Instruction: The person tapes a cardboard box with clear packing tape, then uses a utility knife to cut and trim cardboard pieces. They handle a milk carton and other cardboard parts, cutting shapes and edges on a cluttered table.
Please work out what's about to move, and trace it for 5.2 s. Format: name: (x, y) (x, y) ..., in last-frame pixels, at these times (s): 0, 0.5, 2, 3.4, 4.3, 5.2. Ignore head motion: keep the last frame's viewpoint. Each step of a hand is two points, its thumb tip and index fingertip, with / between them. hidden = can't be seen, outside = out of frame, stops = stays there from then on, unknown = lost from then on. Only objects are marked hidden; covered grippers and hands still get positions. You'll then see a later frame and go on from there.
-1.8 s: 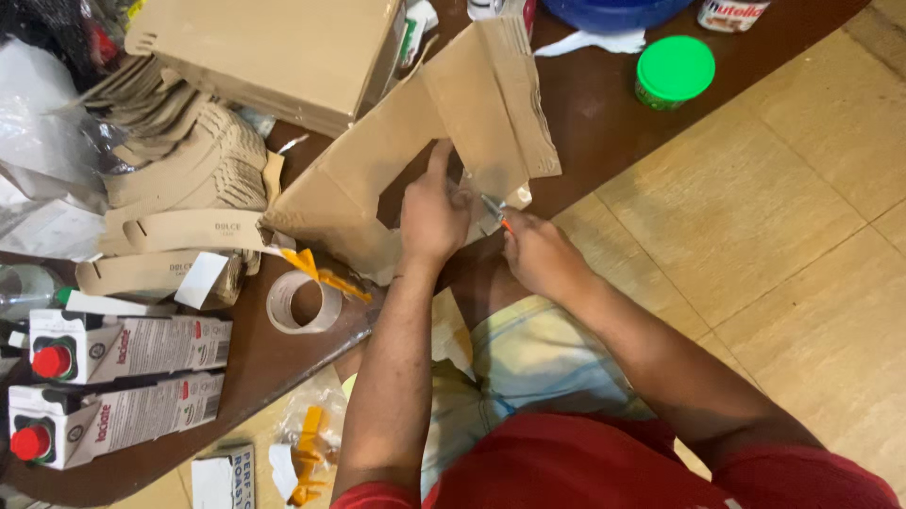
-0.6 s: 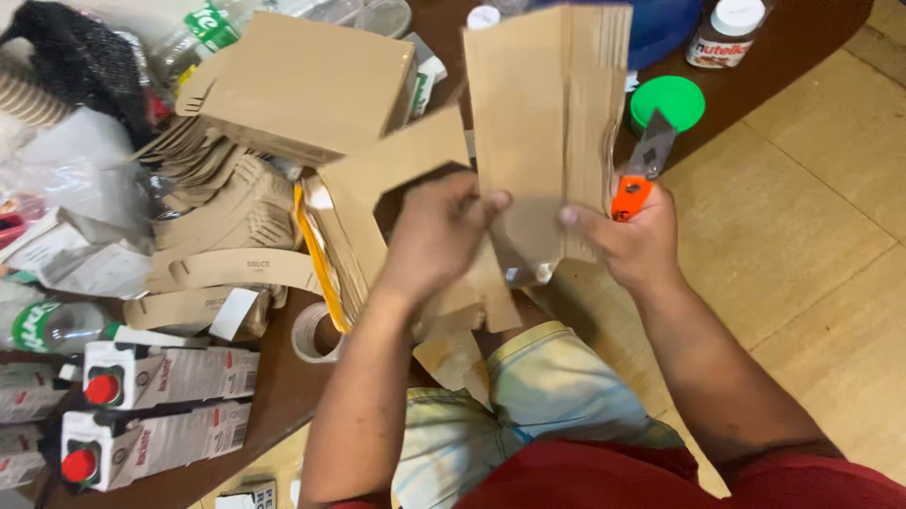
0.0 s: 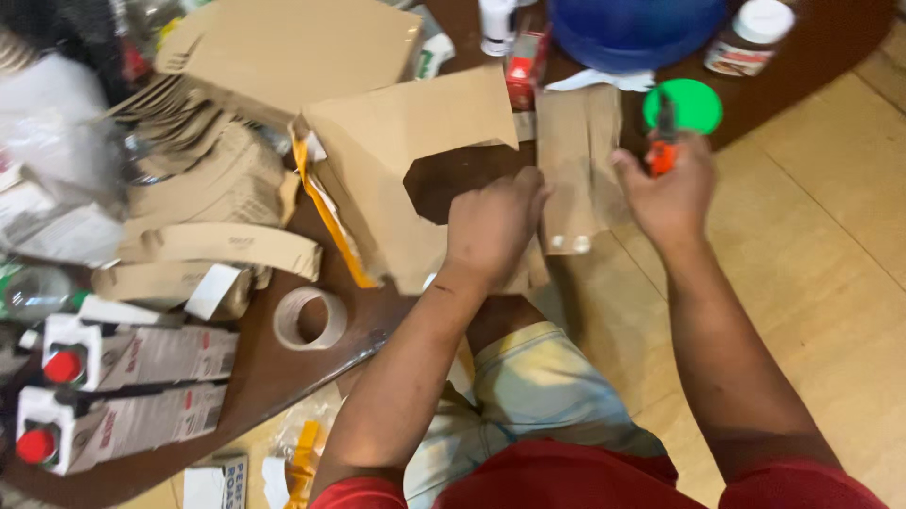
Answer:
orange utility knife: (662, 146) (589, 202) (439, 250) (463, 301) (592, 137) (523, 218)
cardboard sheet with white printed back: (389, 170) (434, 204) (379, 187) (213, 164) (193, 200) (394, 156)
creased rectangular cardboard flap: (580, 167) (538, 211) stops
angular cardboard offcut: hidden hidden hidden hidden (513, 159) (458, 175)
left hand: (548, 191)/(529, 192) (316, 118)/(316, 101) (389, 241)/(366, 235) (225, 195)/(190, 184) (224, 248)/(166, 221) (420, 255)/(403, 242)
right hand: (615, 169)/(639, 160) (533, 222)/(562, 212) (434, 260)/(437, 236) (466, 312)/(457, 282) (548, 150)/(580, 147) (480, 207)/(510, 213)

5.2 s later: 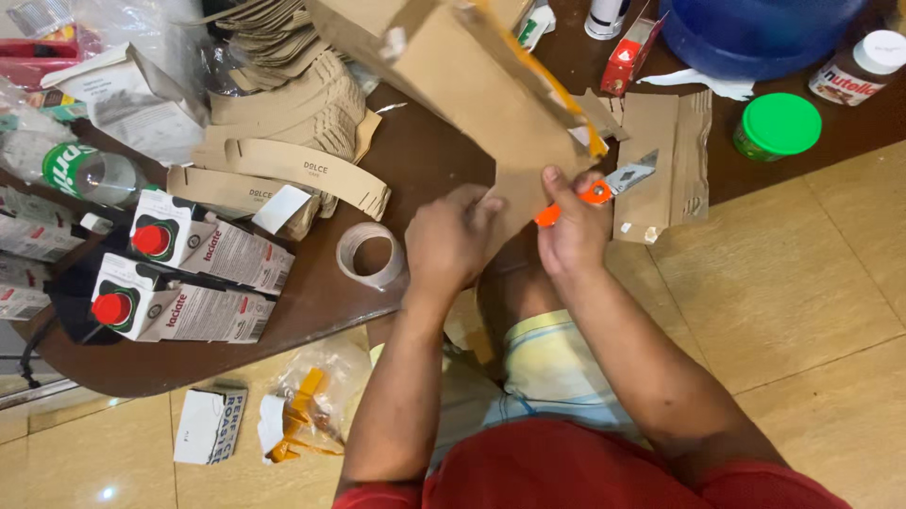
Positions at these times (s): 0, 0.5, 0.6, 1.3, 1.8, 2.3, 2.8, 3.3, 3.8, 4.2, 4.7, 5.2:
orange utility knife: (595, 194) (548, 223) (531, 213) (533, 230) (543, 237) (524, 225) (521, 222) (530, 238) (537, 243) (532, 249) (632, 157) (653, 174)
cardboard sheet with white printed back: (488, 106) (511, 130) (506, 121) (506, 178) (515, 164) (504, 143) (503, 142) (500, 142) (504, 125) (504, 125) (509, 127) (588, 129)
small cardboard offcut: hidden hidden hidden hidden hidden hidden hidden (496, 249) (471, 226) (434, 205) (428, 219) (428, 219)
left hand: (498, 202)/(481, 189) (469, 203)/(472, 195) (487, 203)/(482, 193) (500, 227)/(478, 188) (513, 233)/(488, 177) (496, 219)/(474, 154) (493, 219)/(471, 154) (489, 216)/(467, 155) (469, 198)/(462, 145) (410, 169)/(416, 124) (483, 148)/(472, 141) (538, 130)/(531, 125)
right hand: (555, 175)/(582, 187) (540, 224)/(547, 218) (522, 215)/(531, 214) (528, 242)/(525, 207) (536, 245)/(535, 206) (520, 231)/(505, 192) (516, 226)/(502, 189) (531, 248)/(511, 208) (537, 255)/(517, 214) (533, 257)/(515, 219) (626, 162)/(633, 135) (591, 169)/(577, 160)

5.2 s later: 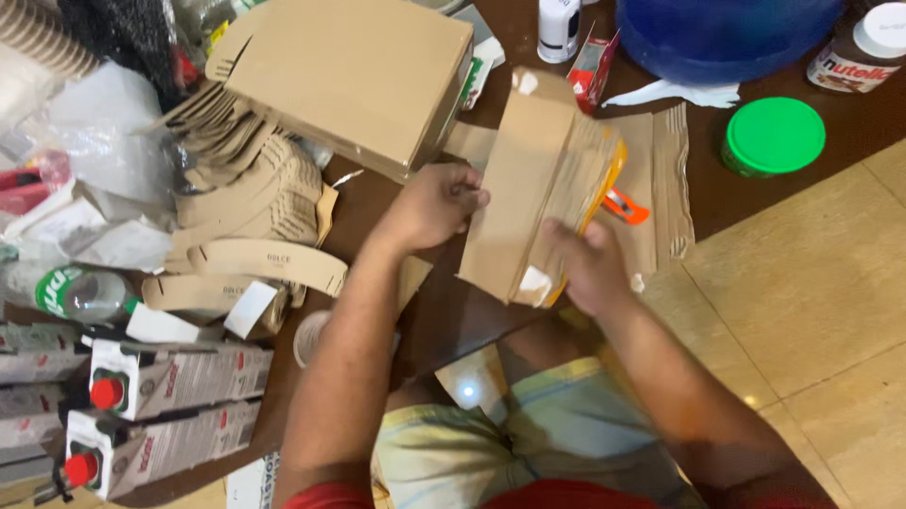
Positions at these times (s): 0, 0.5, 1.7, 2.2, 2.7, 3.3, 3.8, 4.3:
cardboard sheet with white printed back: (535, 195) (533, 213) (395, 384) (354, 439) (402, 388) (410, 347) (362, 338) (519, 354)
cardboard box with printed interior: (354, 82) (327, 74) (313, 258) (372, 231) (499, 344) (461, 367) (414, 365) (324, 362)
left hand: (487, 196)/(481, 188) (461, 49)/(449, 30) (284, 374)/(339, 341) (275, 450)/(278, 324) (353, 393)/(335, 330) (339, 363)/(312, 293) (283, 335)/(257, 252) (463, 418)/(442, 379)
right hand: (554, 225)/(541, 212) (544, 245)/(537, 230) (483, 411)/(410, 348) (528, 391)/(450, 368) (429, 313)/(395, 241) (439, 241)/(446, 221) (515, 298)/(475, 166) (620, 297)/(633, 269)

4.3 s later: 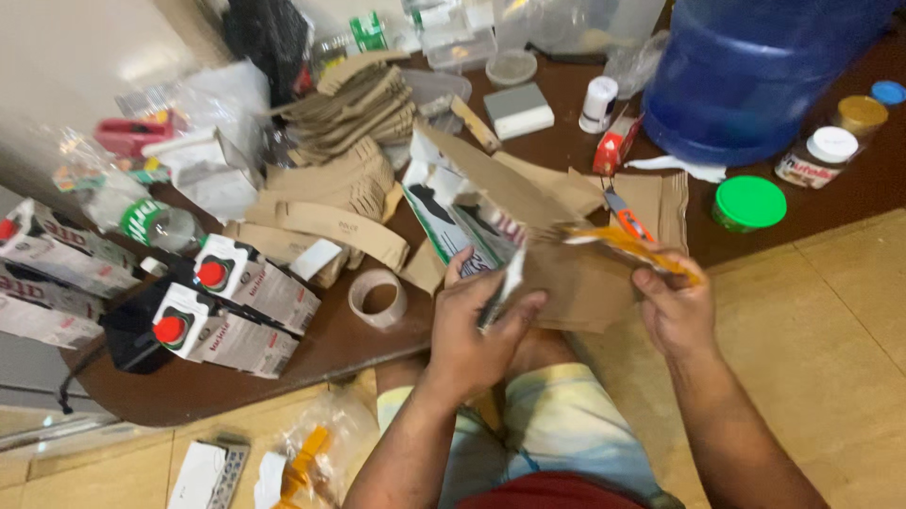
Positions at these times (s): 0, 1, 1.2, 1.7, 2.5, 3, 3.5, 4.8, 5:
orange utility knife: (626, 218) (626, 218) (626, 218) (626, 218) (648, 212) (573, 345) (537, 348) (525, 312) (511, 305)
cardboard sheet with white printed back: (573, 276) (551, 263) (533, 304) (468, 360) (448, 333) (475, 380) (477, 407) (462, 355) (410, 305)
cardboard box with printed interior: (474, 205) (477, 226) stops
left hand: (536, 297)/(523, 269) (513, 239)/(487, 185) (522, 320)/(460, 276) (452, 354)/(453, 333) (435, 349)/(429, 332) (448, 363)/(452, 348) (450, 384)/(451, 366) (439, 346)/(438, 329) (394, 303)/(392, 288)
right hand: (639, 276)/(651, 255) (585, 294)/(586, 300) (594, 330)/(592, 332) (531, 377)/(514, 381) (657, 231)/(669, 212) (562, 363)/(567, 348) (506, 374)/(529, 363) (500, 324)/(512, 312) (488, 308)/(488, 293)

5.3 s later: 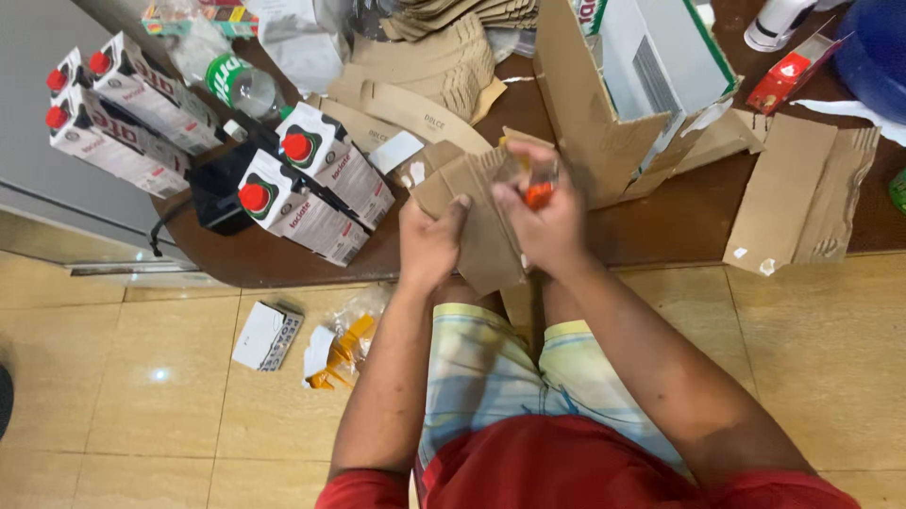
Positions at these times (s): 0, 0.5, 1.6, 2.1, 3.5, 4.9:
orange utility knife: (539, 189) (531, 152) (492, 173) (504, 219) (495, 193) (492, 208)
cardboard sheet with white printed back: (474, 212) (465, 198) (458, 182) (461, 172) (453, 190) (412, 120)
left hand: (465, 195)/(463, 172) (448, 172)/(453, 160) (453, 153)/(446, 139) (439, 146)/(436, 146) (446, 158)/(438, 152) (400, 114)/(397, 85)
right hand: (498, 189)/(512, 153) (501, 162)/(507, 148) (485, 190)/(499, 181) (498, 240)/(507, 231) (486, 208)/(502, 202) (486, 219)/(497, 208)

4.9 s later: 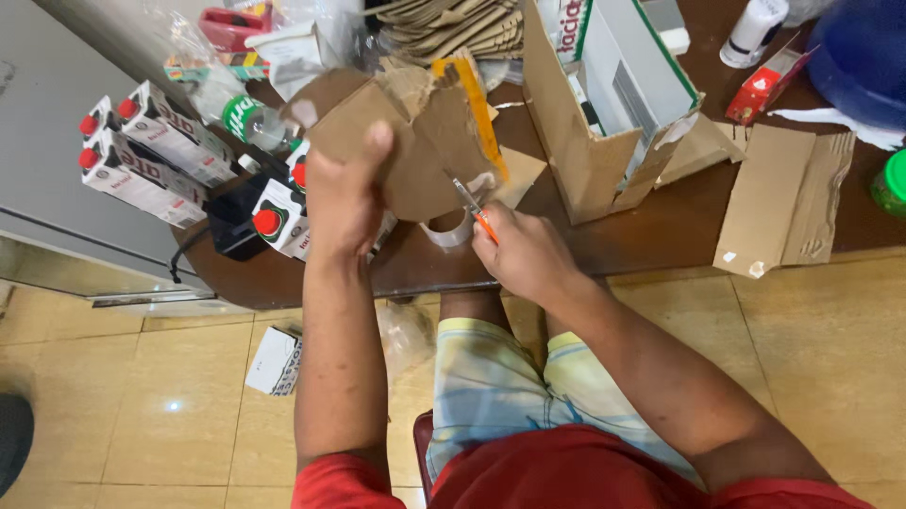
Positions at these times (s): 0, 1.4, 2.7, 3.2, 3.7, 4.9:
orange utility knife: (480, 219) (496, 231) (645, 249) (797, 234) (713, 292) (656, 212)
cardboard sheet with white printed back: (396, 141) (384, 97) (372, 175) (560, 255) (679, 265) (634, 150)
left hand: (384, 137)/(381, 110) (378, 108)/(378, 91) (387, 185)/(399, 164) (563, 293)/(563, 274) (647, 284)/(660, 277) (644, 150)/(627, 106)
right hand: (478, 229)/(488, 219) (491, 239)/(503, 233) (599, 241)/(634, 232) (731, 231)/(747, 220) (724, 296)/(693, 223) (624, 204)/(649, 191)

